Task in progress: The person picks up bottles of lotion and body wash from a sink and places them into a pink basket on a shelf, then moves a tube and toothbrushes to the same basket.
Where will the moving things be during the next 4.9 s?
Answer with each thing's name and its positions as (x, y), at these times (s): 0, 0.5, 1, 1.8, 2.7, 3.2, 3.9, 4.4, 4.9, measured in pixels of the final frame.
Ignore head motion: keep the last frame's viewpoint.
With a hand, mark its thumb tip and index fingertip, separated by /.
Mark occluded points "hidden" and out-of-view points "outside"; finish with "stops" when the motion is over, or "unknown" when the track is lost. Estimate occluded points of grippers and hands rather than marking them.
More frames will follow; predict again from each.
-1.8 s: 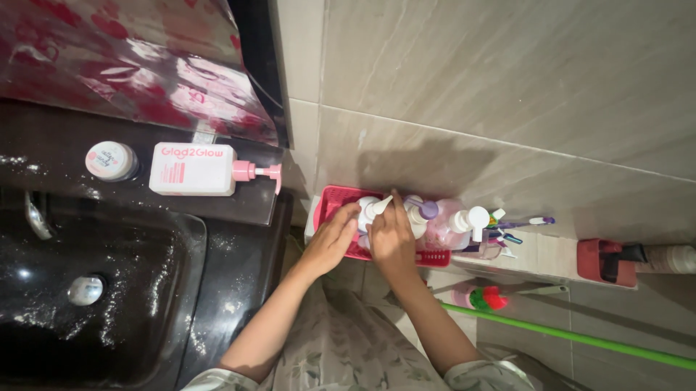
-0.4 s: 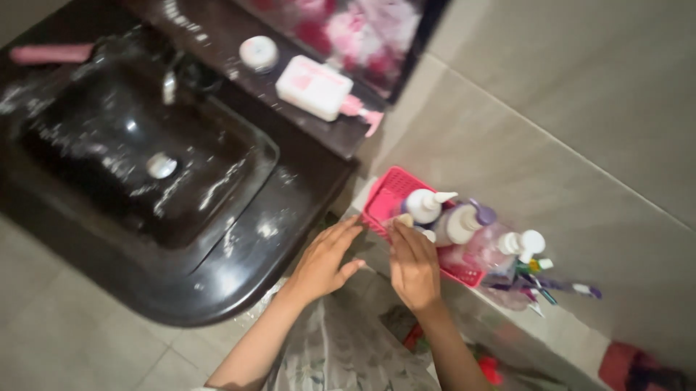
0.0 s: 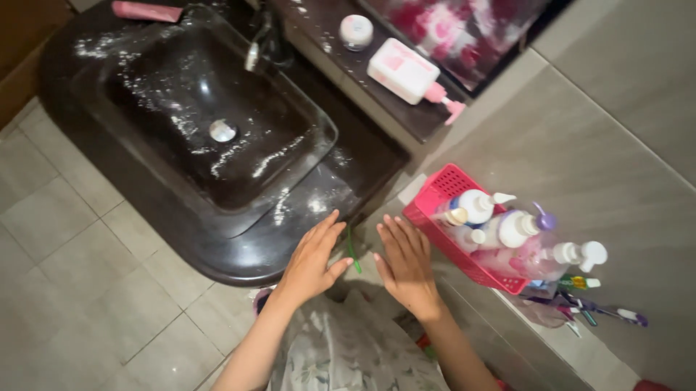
pink squeeze tube: (147, 12) (147, 12) (147, 12) (147, 12) (147, 12) (147, 12) (136, 24) (114, 45) (140, 105)
left hand: (350, 262)/(342, 224) (220, 283)/(211, 242) (191, 267)/(179, 226) (122, 187)/(123, 152) (122, 118)/(125, 84) (112, 53)/(116, 19) (122, 33)/(123, 16) (104, 43)/(119, 43) (129, 106)/(146, 103)
right hand: (379, 255)/(382, 226) (256, 254)/(255, 224) (225, 243)/(226, 211) (143, 182)/(158, 152) (140, 126)/(158, 94) (108, 78)/(134, 55) (95, 48)/(124, 31) (89, 54)/(120, 42) (106, 116)/(141, 109)

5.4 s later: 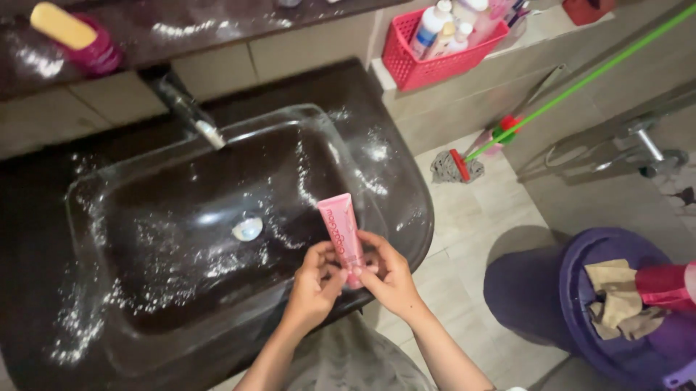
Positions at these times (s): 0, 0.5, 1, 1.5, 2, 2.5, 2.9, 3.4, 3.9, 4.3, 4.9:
pink squeeze tube: (344, 237) (398, 186) (500, 119) (559, 61) (550, 11) outside outside outside hidden hidden hidden
left hand: (345, 272)/(338, 247) (394, 221)/(387, 191) (495, 150)/(486, 127) (550, 91)/(542, 74) (542, 33)/(537, 19) outside outside outside (478, 45)/(475, 41) (439, 106)/(426, 98) (445, 76)/(427, 58)
right hand: (357, 269)/(358, 233) (410, 211)/(407, 188) (512, 144)/(505, 122) (571, 82)/(565, 61) (552, 33)/(551, 11) outside outside outside (489, 36)/(487, 25) (456, 104)/(441, 81) (463, 90)/(452, 55)

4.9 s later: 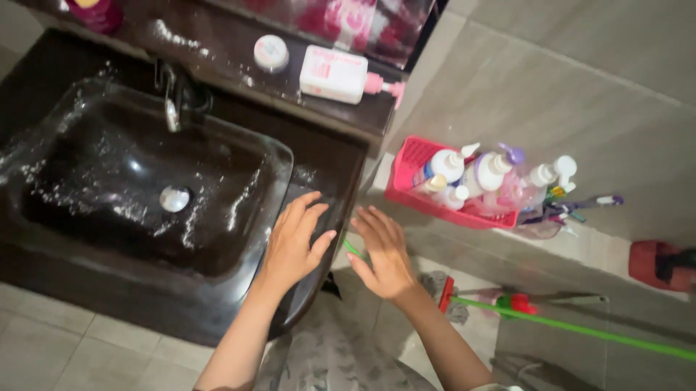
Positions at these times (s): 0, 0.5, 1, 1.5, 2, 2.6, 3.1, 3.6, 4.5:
white rectangular bottle with pink pump: (336, 75) (336, 75) (349, 68) (363, 96) (402, 162) (495, 184) (490, 156) (479, 140) (467, 138)
left hand: (331, 233)/(322, 206) (337, 149)/(323, 111) (326, 88)/(316, 34) (358, 120)/(353, 65) (417, 176)/(394, 126) (455, 197)/(445, 156) (465, 201)/(448, 164) (464, 180)/(453, 141) (457, 175)/(445, 136)
right hand: (351, 255)/(356, 219) (374, 200)/(380, 166) (380, 126)/(385, 94) (399, 119)/(410, 88) (399, 176)/(419, 139) (500, 186)/(516, 167) (501, 157)/(518, 141) (492, 133)/(508, 122) (525, 187)/(531, 179)

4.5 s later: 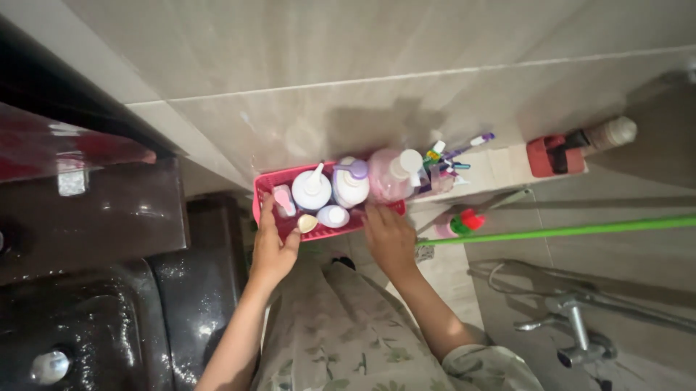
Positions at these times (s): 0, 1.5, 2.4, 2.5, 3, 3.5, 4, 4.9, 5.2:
pink squeeze tube: hidden (498, 183) (483, 158) (485, 153) (483, 154) (475, 146) (472, 155) (472, 150) (478, 153)
left hand: (296, 230)/(267, 194) (449, 225)/(441, 204) (457, 214)/(444, 194) (458, 215)/(444, 195) (454, 217)/(442, 199) (454, 212)/(442, 194) (442, 212)/(425, 187) (442, 225)/(427, 190) (442, 226)/(425, 191)
right hand: (366, 218)/(369, 208) (524, 181)/(523, 178) (491, 162)/(494, 162) (493, 161)/(495, 158) (493, 164)/(495, 162) (478, 142)/(479, 146) (478, 155)/(481, 155) (481, 146)/(482, 145) (491, 150)/(490, 152)

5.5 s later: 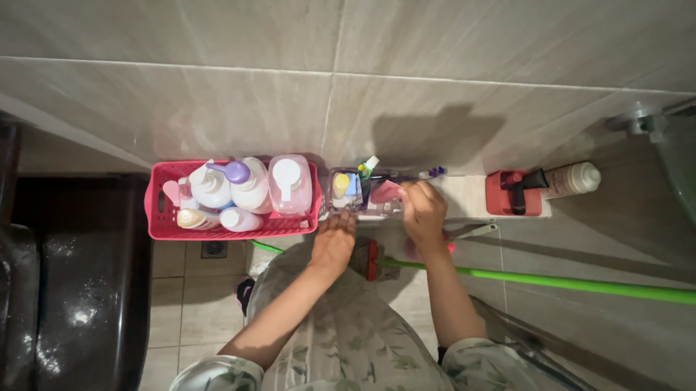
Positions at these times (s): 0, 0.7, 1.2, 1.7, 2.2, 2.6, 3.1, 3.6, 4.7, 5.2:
pink squeeze tube: (386, 192) (372, 197) (353, 205) (352, 203) (350, 225) (349, 243) (349, 243) hidden hidden hidden
left hand: (346, 236)/(351, 214) (345, 225)/(350, 217) (346, 231)/(343, 220) (348, 236)/(341, 212) (343, 282)/(341, 258) (166, 323)/(153, 305) (18, 355)/outside outside outside outside
right hand: (403, 188)/(404, 187) (402, 193)/(398, 191) (369, 199)/(367, 194) (359, 200)/(359, 191) (335, 230)/(337, 215) (178, 300)/(161, 294) (10, 340)/outside outside outside outside

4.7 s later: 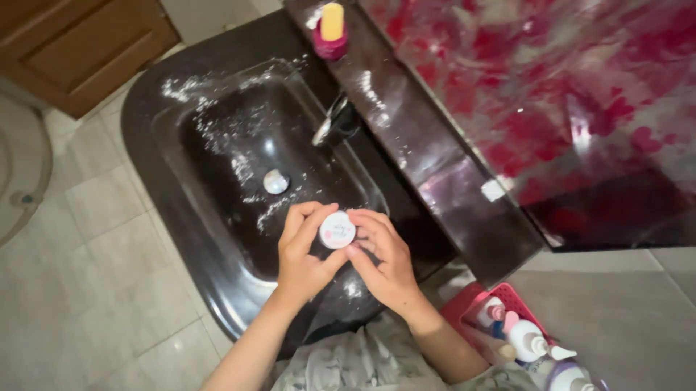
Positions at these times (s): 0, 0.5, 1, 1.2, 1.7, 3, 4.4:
small round white jar: (337, 230) (271, 279) (262, 287) (262, 291) (279, 292) (304, 315) (302, 299)
left hand: (347, 241)/(335, 204) (282, 295)/(261, 257) (280, 304)/(253, 272) (276, 309)/(259, 272) (286, 305)/(280, 265) (292, 305)/(317, 287) (289, 298)/(311, 271)
right hand: (350, 246)/(350, 216) (280, 296)/(277, 259) (282, 288)/(270, 267) (275, 303)/(268, 276) (280, 308)/(284, 278) (302, 337)/(284, 311) (297, 319)/(292, 286)

